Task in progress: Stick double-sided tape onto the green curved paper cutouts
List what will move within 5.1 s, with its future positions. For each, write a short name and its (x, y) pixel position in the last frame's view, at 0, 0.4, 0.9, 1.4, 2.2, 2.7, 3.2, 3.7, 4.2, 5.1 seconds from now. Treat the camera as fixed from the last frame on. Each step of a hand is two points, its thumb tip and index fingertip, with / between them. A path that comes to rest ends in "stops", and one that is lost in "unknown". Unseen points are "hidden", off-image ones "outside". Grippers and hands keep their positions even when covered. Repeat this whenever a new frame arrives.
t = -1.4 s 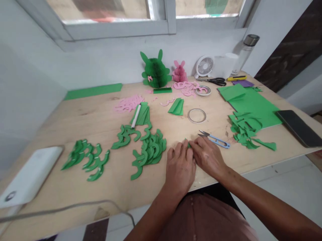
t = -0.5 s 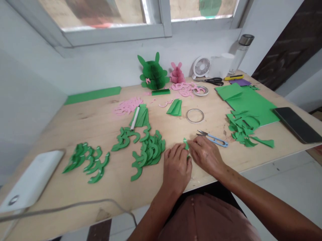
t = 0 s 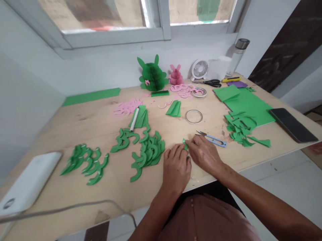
left hand: (188, 158)/(190, 156) (187, 158)/(190, 156) (187, 158)/(190, 156) (187, 158)/(190, 156) (187, 158)/(190, 155) (186, 170)/(189, 163) (184, 171)/(188, 163) (186, 170)/(189, 162) (192, 175)/(193, 165) (191, 174)/(193, 165)
right hand: (191, 147)/(186, 144) (209, 134)/(205, 133) (204, 133)/(203, 134) (204, 131)/(203, 134) (200, 145)/(200, 148) (194, 153)/(196, 155) (191, 154)/(193, 157) (191, 154)/(193, 158) (191, 153)/(192, 156) (192, 151)/(191, 154)

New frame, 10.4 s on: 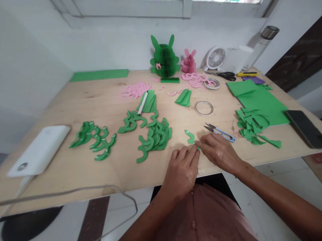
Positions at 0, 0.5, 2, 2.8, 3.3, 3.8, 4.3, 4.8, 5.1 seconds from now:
left hand: (197, 163)/(200, 153) (197, 164)/(200, 154) (197, 164)/(201, 154) (197, 164)/(200, 154) (197, 164)/(200, 154) (196, 164)/(201, 154) (197, 164)/(201, 154) (195, 162)/(198, 159) (195, 160)/(197, 160)
right hand: (202, 149)/(196, 146) (202, 148)/(194, 146) (209, 122)/(209, 125) (208, 124)/(207, 125) (208, 123)/(208, 124) (211, 122)/(212, 126) (213, 132)/(215, 136) (203, 150)/(204, 154) (199, 154)/(201, 159)

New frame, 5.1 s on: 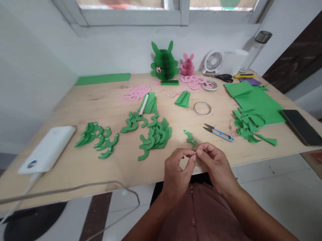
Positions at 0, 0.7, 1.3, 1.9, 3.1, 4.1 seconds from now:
left hand: (192, 157)/(195, 156) (195, 159)/(197, 162) (189, 161)/(193, 154) (191, 166)/(196, 157) (187, 167)/(193, 157) (187, 167)/(193, 156)
right hand: (196, 150)/(198, 155) (198, 156)/(198, 159) (203, 153)/(203, 156) (197, 151)/(196, 154) stops

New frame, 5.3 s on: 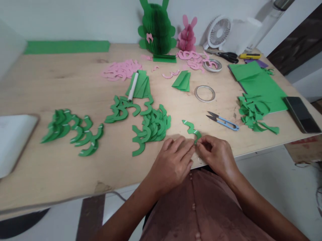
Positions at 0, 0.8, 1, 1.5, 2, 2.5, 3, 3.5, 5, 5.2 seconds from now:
green wavy paper cutout: (193, 131) (193, 131) (193, 131) (193, 131) (193, 131) (193, 131) (193, 131) (193, 131) (202, 127) (203, 124)
left hand: (191, 161)/(197, 148) (191, 161)/(197, 149) (192, 161)/(197, 148) (191, 161)/(197, 148) (192, 162)/(197, 149) (192, 161)/(197, 149) (192, 161)/(197, 149) (192, 162)/(198, 148) (189, 141)/(191, 132) (204, 129)/(202, 124)
right hand: (199, 144)/(197, 146) (198, 144)/(197, 147) (199, 144)/(197, 146) (198, 144)/(196, 147) (199, 145)/(197, 147) (201, 144)/(198, 148) (205, 145)/(199, 144) (205, 153)/(195, 144) (210, 132)/(209, 136) (212, 130)/(210, 134)

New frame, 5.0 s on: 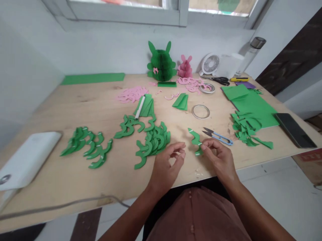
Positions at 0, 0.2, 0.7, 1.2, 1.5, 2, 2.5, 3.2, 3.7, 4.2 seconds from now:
green wavy paper cutout: (196, 141) (197, 139) (197, 134) (193, 133) stops
blue thread snips: (218, 137) (218, 137) (216, 135) (216, 137) (217, 132) (212, 133) (206, 140) stops
left hand: (184, 155)/(186, 146) (197, 144)/(196, 139) (199, 135)/(198, 138) (196, 134)/(193, 136) (194, 133)/(191, 135) stops
right hand: (203, 146)/(202, 149) (204, 144)/(204, 148) (219, 138)/(219, 133) (218, 136)/(220, 137) (217, 134)/(221, 136) (214, 130)/(207, 134) (205, 144)/(199, 136) stops

